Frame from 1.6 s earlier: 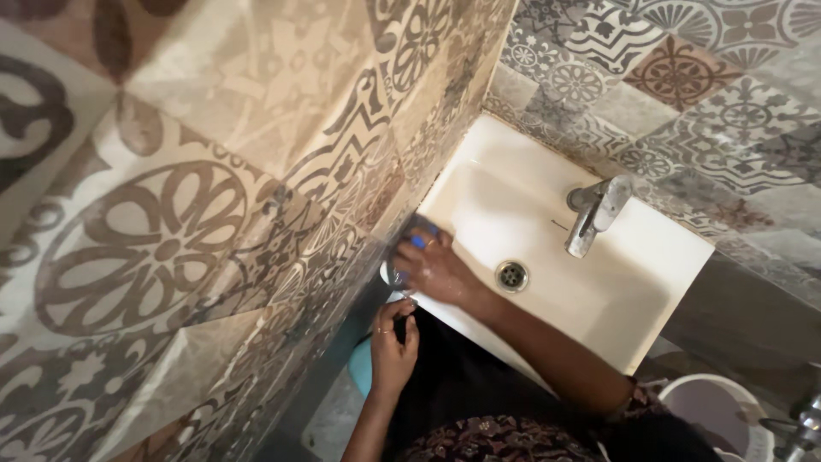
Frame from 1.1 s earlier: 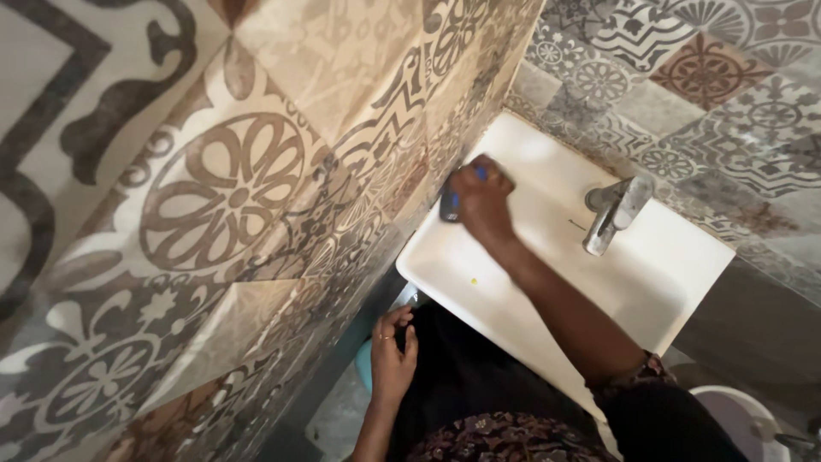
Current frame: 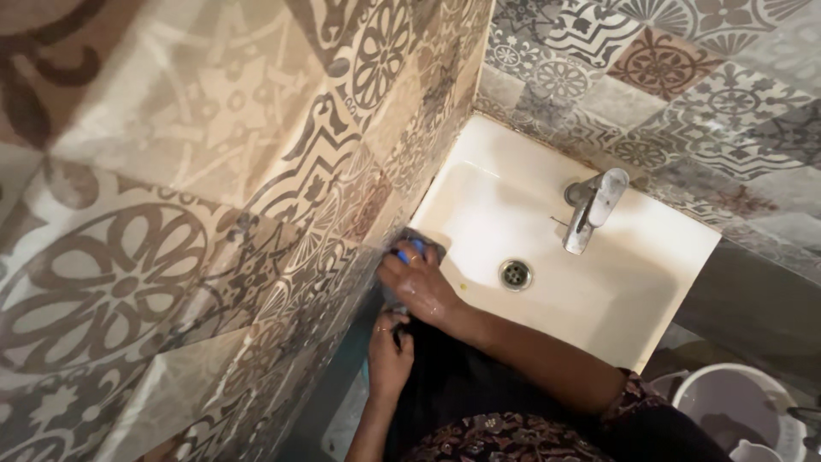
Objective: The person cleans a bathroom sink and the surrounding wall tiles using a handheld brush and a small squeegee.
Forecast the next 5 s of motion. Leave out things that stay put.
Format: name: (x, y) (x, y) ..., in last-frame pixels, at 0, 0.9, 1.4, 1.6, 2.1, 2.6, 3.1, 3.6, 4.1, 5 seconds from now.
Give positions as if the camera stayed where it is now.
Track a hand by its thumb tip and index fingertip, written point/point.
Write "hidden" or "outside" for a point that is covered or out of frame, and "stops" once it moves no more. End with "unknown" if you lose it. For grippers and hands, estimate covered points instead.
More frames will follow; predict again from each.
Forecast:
dark scrub brush with blue handle: (410, 259) (440, 210) (443, 222) (430, 227) (446, 214) (430, 219) (428, 231) (417, 247) (408, 268) (440, 224)
left hand: (404, 333)/(402, 317) (402, 352)/(407, 336) (416, 338)/(424, 317) (405, 349)/(413, 329) (366, 388)/(374, 378) (364, 402)/(365, 394) (359, 357)/(378, 311) (360, 371)/(364, 342) (353, 366)/(370, 338) (360, 349)/(376, 315)
right hand: (402, 283)/(388, 269) (424, 226)/(440, 198) (449, 241)/(438, 230) (439, 241)/(430, 231) (450, 251)/(440, 235) (439, 253)/(426, 243) (434, 272)/(425, 259) (413, 269)/(402, 257) (422, 272)/(411, 254) (445, 247)/(444, 221)

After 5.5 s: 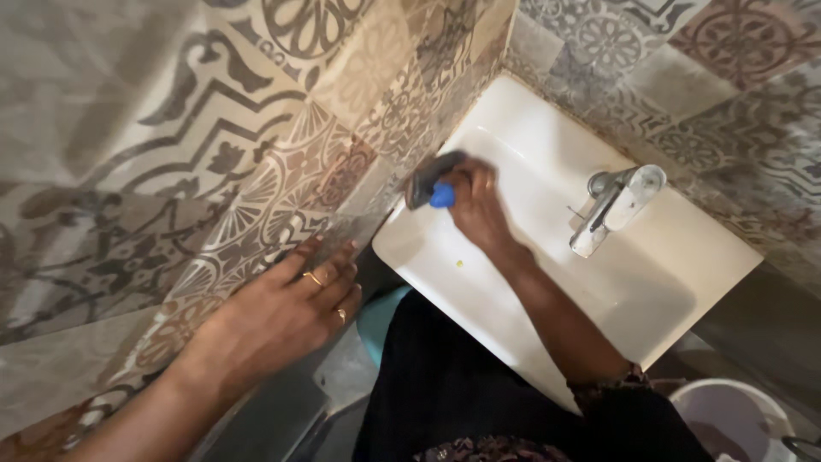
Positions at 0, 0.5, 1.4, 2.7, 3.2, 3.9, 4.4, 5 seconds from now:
dark scrub brush with blue handle: (436, 184) (442, 163) (435, 235) stops
chrome faucet lever: (636, 195) (636, 195) (637, 193) (635, 196) (635, 196) (635, 196) (636, 194) (624, 223)
left hand: (325, 320)/(361, 283) (325, 321)/(364, 278) (323, 315)/(362, 285) (318, 314)/(355, 287) (323, 317)/(354, 290) (334, 318)/(353, 297) (321, 321)/(345, 302) (321, 323)/(342, 304)
right hand: (449, 193)/(447, 178) (441, 191)/(431, 190) (601, 215)/(679, 186) (548, 210)/(549, 215) (548, 214)/(550, 209) (588, 253)/(586, 242) (645, 218)/(626, 213) (464, 270)/(476, 248)

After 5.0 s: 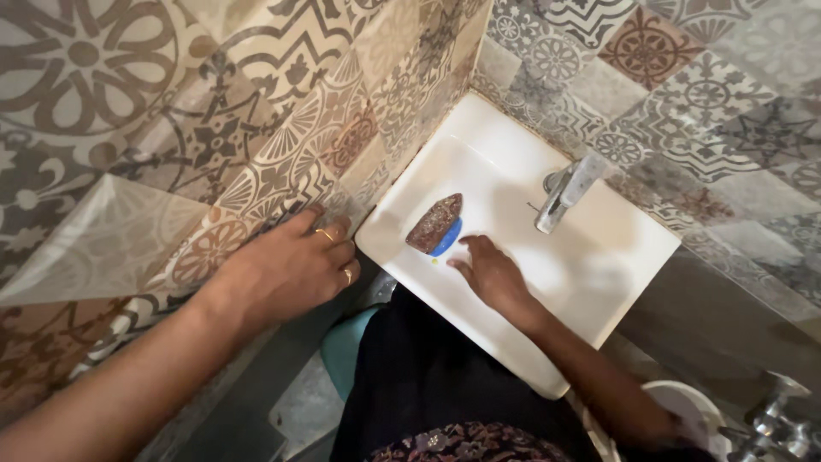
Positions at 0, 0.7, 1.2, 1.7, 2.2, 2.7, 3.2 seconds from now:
dark scrub brush with blue handle: (437, 227) (410, 211) (435, 177) (403, 209) (417, 200) (412, 208) (400, 208)
left hand: (328, 279)/(346, 265) (336, 280)/(349, 267) (337, 282)/(360, 259) (345, 276)/(359, 257) (338, 277)/(362, 252) (345, 279)/(360, 258) (342, 287)/(361, 265)
right hand: (451, 262)/(462, 242) (407, 219)/(433, 201) (440, 188)/(452, 173) (401, 227)/(414, 211) (419, 222)/(414, 211) (414, 228)/(419, 208) (398, 233)/(404, 216)

